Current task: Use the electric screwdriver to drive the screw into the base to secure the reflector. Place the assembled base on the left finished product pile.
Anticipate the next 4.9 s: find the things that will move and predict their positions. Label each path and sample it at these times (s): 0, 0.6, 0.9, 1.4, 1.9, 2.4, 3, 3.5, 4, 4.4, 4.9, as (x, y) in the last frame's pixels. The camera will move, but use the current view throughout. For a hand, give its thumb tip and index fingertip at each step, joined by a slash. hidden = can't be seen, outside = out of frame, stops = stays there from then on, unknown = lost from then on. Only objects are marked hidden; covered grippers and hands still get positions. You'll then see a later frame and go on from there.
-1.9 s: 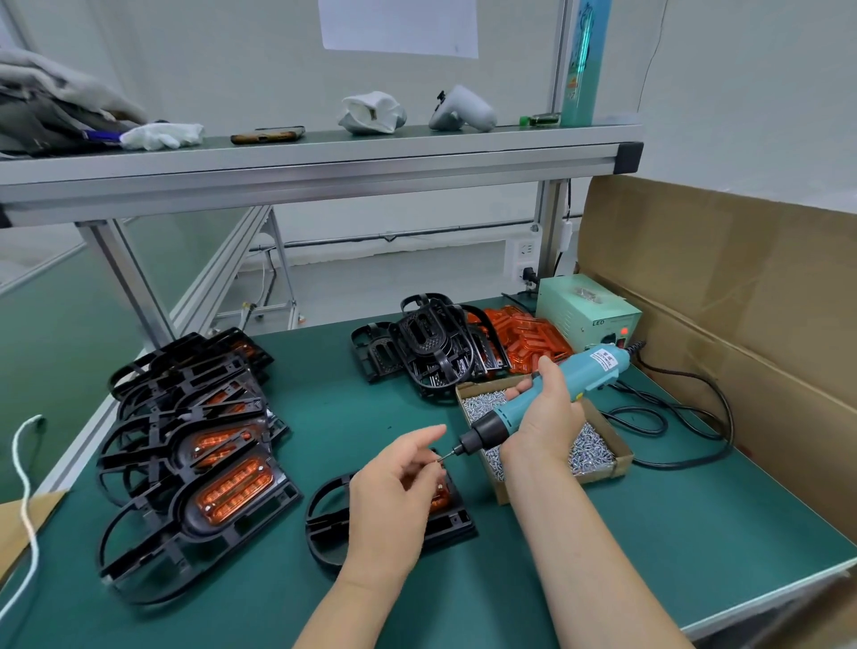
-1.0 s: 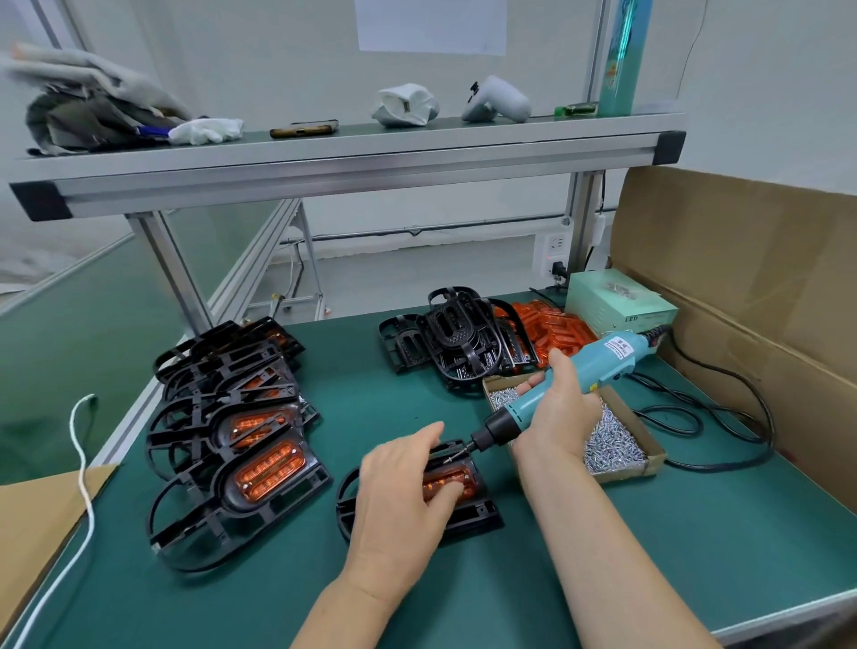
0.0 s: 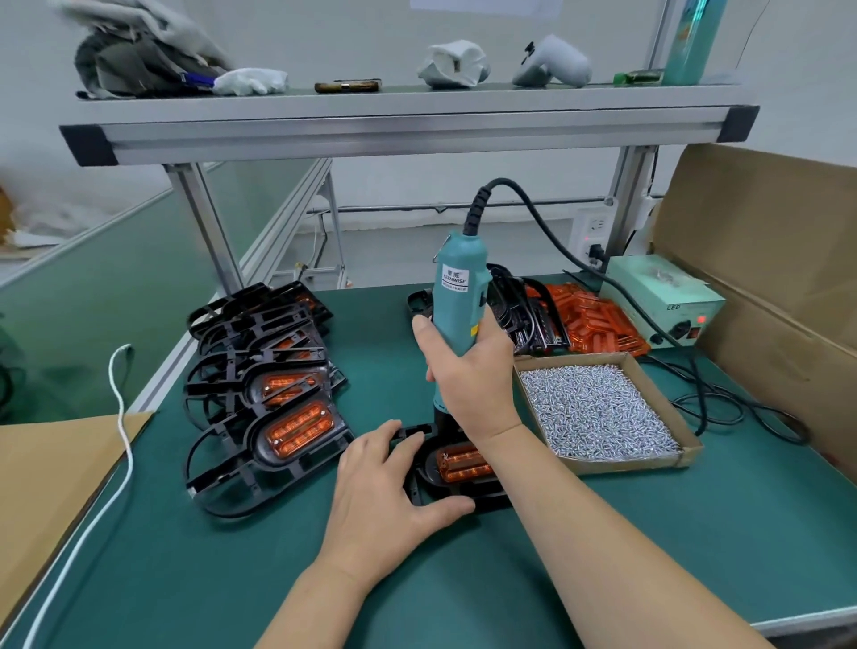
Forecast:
teal electric screwdriver: (457, 328) (424, 333) (416, 336) (407, 346) (423, 338) (597, 332) (595, 391) (585, 398) stops
black plastic base with orange reflector: (433, 472) (430, 474) (429, 473) (426, 475) (427, 474) (440, 469) (441, 467) (437, 467) (431, 418) (400, 364) (375, 341)
left hand: (470, 500)/(425, 426) (468, 500)/(422, 426) (468, 499)/(426, 428) (467, 496)/(429, 429) (467, 499)/(421, 430) (466, 498)/(418, 427) (466, 501)/(420, 433) (470, 499)/(426, 419) (471, 443)/(418, 395) (444, 379)/(387, 351) (417, 347)/(361, 342)
right hand: (418, 316)/(439, 324) (384, 332)/(407, 337) (377, 341)/(398, 345) (369, 352)/(390, 355) (376, 339)/(400, 350) (578, 287)/(586, 304) (589, 360)/(660, 363) (589, 375)/(615, 356) (569, 373)/(563, 367) (574, 371)/(562, 373) (581, 368)/(562, 369)

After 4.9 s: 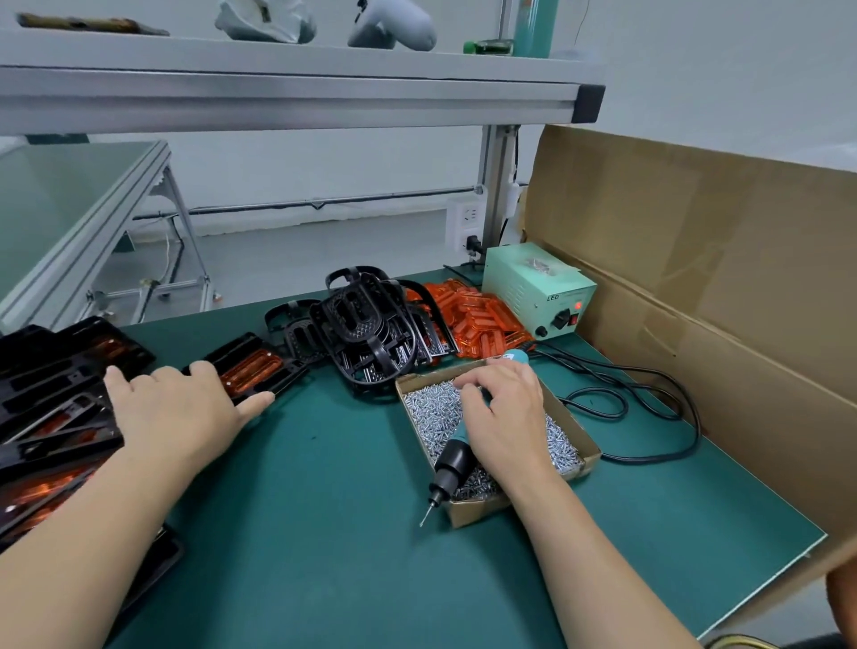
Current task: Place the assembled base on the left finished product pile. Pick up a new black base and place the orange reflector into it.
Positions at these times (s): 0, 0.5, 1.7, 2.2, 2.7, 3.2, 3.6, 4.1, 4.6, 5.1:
black plastic base: (359, 321) (359, 321) (313, 320) (325, 372) (320, 445) (329, 517) (339, 523) (337, 529) (338, 538) (341, 540)
left hand: (273, 387)/(195, 391) (262, 388)/(197, 384) (296, 365)/(293, 361) (253, 415)/(263, 417) (236, 486)/(249, 490) (224, 555)/(232, 515) (348, 533)/(320, 472) (304, 522)/(315, 496) (309, 523)/(318, 493) (310, 514)/(314, 475)
right hand: (471, 383)/(451, 386) (470, 381)/(454, 386) (471, 380)/(454, 384) (471, 380)/(456, 384) (474, 381)/(458, 384) (474, 381)/(459, 386) (475, 381)/(461, 391) (473, 364)/(472, 389) (472, 342)/(478, 320) (477, 338)/(468, 314)

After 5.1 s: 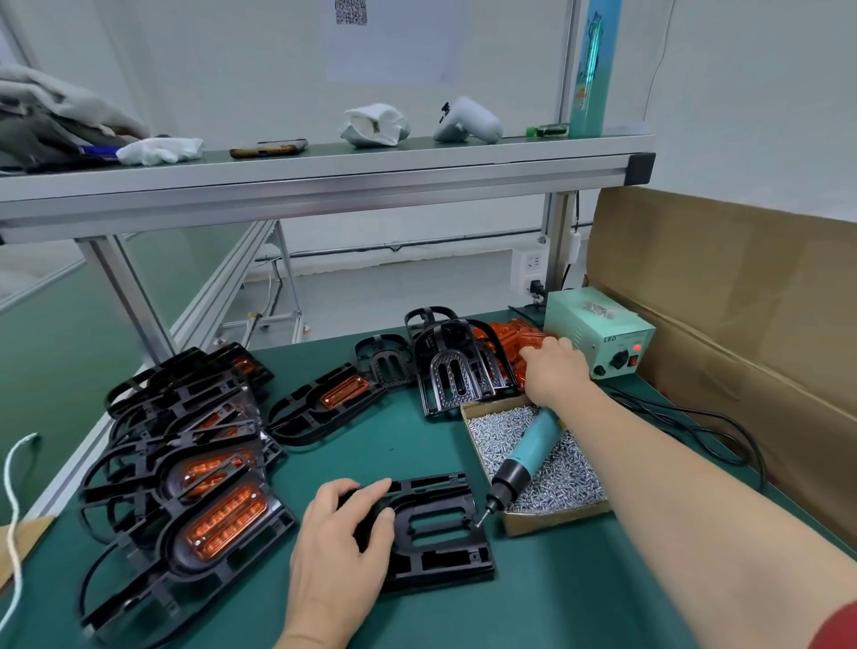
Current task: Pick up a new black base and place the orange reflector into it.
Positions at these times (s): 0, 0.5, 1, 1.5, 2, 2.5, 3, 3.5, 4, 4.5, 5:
orange reflector: hidden hidden (508, 329) (436, 378) (418, 446) (417, 464) (426, 478) (430, 515) (430, 523) (431, 527) (445, 518)
left hand: (389, 506)/(393, 475) (382, 508)/(385, 478) (377, 511)/(388, 480) (377, 510)/(390, 479) (378, 509)/(389, 478) (376, 508)/(390, 480) (376, 510)/(391, 480) (376, 509)/(390, 481) (377, 511)/(391, 482) (377, 513)/(403, 509) (382, 514)/(405, 509)
right hand: (537, 373)/(529, 351) (534, 357)/(545, 346) (524, 334)/(515, 318) (457, 370)/(434, 361) (427, 429)/(410, 429) (426, 439)/(413, 441) (429, 452)/(415, 457) (433, 488)/(420, 485) (435, 488)/(431, 488) (433, 490)/(418, 503) (512, 418)/(576, 394)

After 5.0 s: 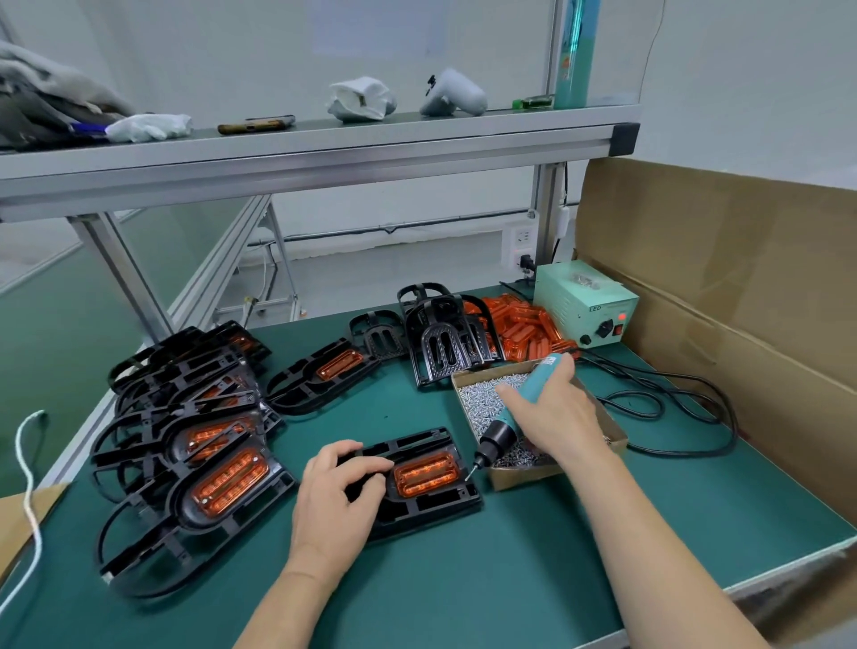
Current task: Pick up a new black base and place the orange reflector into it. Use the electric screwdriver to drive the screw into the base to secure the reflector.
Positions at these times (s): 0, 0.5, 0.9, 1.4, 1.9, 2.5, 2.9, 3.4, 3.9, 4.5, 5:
teal electric screwdriver: (521, 405) (552, 388) (574, 390) (569, 386) (557, 369) (524, 376) (520, 374) (510, 380) (506, 375) (507, 378) (527, 365)
left hand: (377, 474)/(399, 468) (379, 464)/(384, 440) (487, 404)/(493, 398) (508, 420)/(508, 422) (477, 411)/(490, 408) (454, 474)/(451, 466) (447, 468)/(448, 458) (438, 469)/(439, 463) (431, 454)/(444, 418) (433, 453)/(445, 418) (461, 484)/(417, 431)
right hand: (500, 384)/(561, 360) (535, 375)/(539, 381) (575, 352)/(554, 361) (556, 349)/(535, 350) (539, 335)/(537, 337) (506, 339)/(512, 348) (499, 340)/(509, 347) (491, 344)/(501, 348) (486, 346)/(498, 353) (486, 351)/(498, 356) (502, 337)/(516, 343)

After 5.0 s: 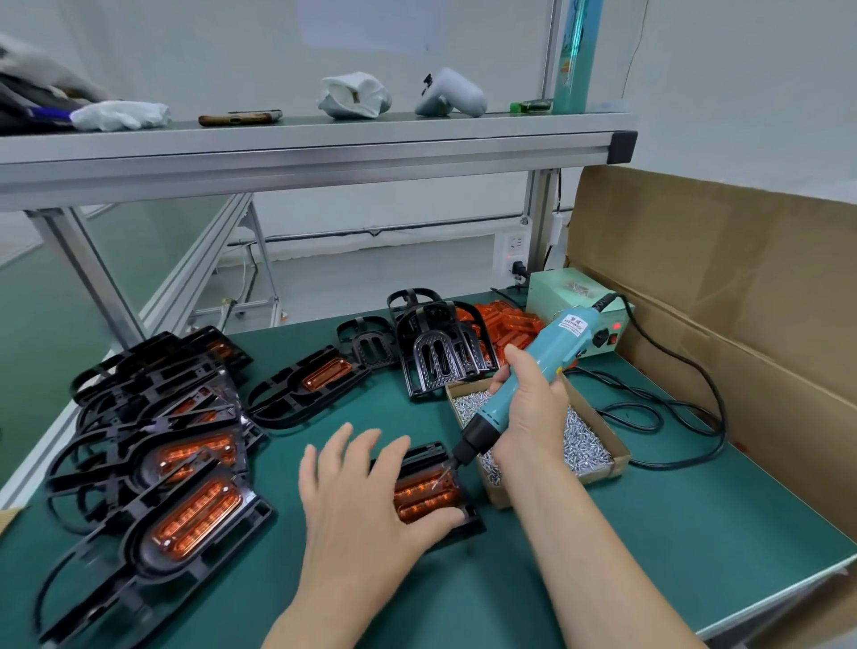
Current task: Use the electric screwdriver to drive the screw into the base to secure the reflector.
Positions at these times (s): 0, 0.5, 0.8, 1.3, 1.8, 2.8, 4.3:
teal electric screwdriver: (529, 379) (523, 355) (505, 352) (474, 351) (454, 352) (452, 362) (455, 328)
small silver screw: (439, 480) (456, 468) hidden hidden hidden hidden hidden
left hand: (462, 508)/(411, 447) (439, 528)/(406, 522) (432, 527)/(410, 524) (433, 526)/(410, 519) (435, 524)/(411, 515) (441, 522)/(422, 472) (441, 529)/(420, 474)
right hand: (501, 348)/(516, 355) (492, 334)/(508, 340) (471, 336)/(486, 341) (437, 342)/(450, 345) (416, 350)/(427, 349) (410, 362)/(424, 367) (407, 330)/(418, 340)

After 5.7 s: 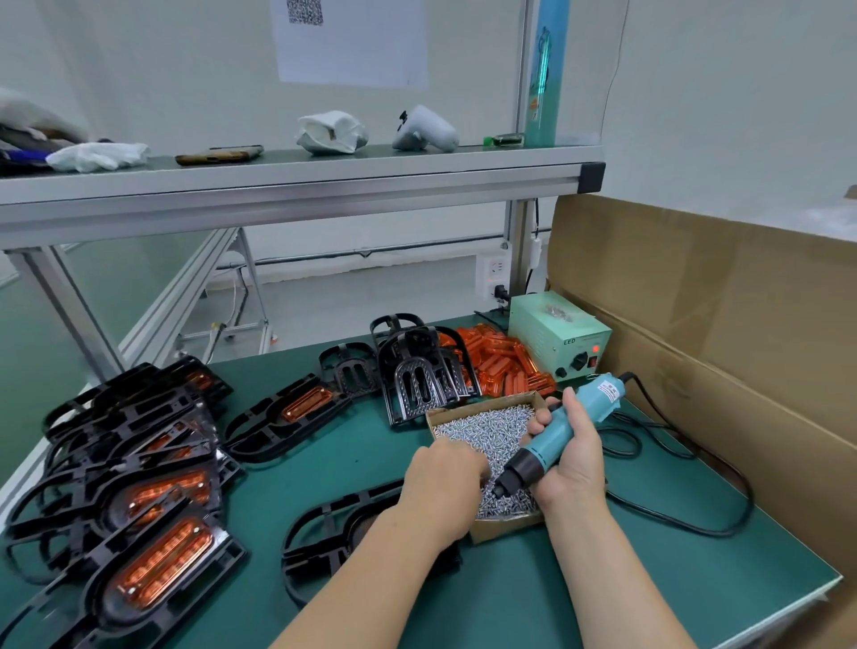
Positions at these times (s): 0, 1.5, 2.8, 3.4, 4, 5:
teal electric screwdriver: (558, 434) (557, 434) (492, 425) (478, 428) (472, 419) (478, 385)
small silver screw: hidden (484, 474) (403, 496) hidden hidden (391, 508)
left hand: (464, 476)/(484, 467) (475, 479)/(494, 477) (408, 503)/(407, 495) (390, 509)/(398, 511) (376, 505)/(397, 480) (385, 541)/(360, 508)
right hand: (560, 386)/(550, 401) (559, 385)/(548, 400) (491, 377)/(491, 393) (468, 382)/(472, 398) (461, 377)/(466, 389) (450, 359)/(465, 366)

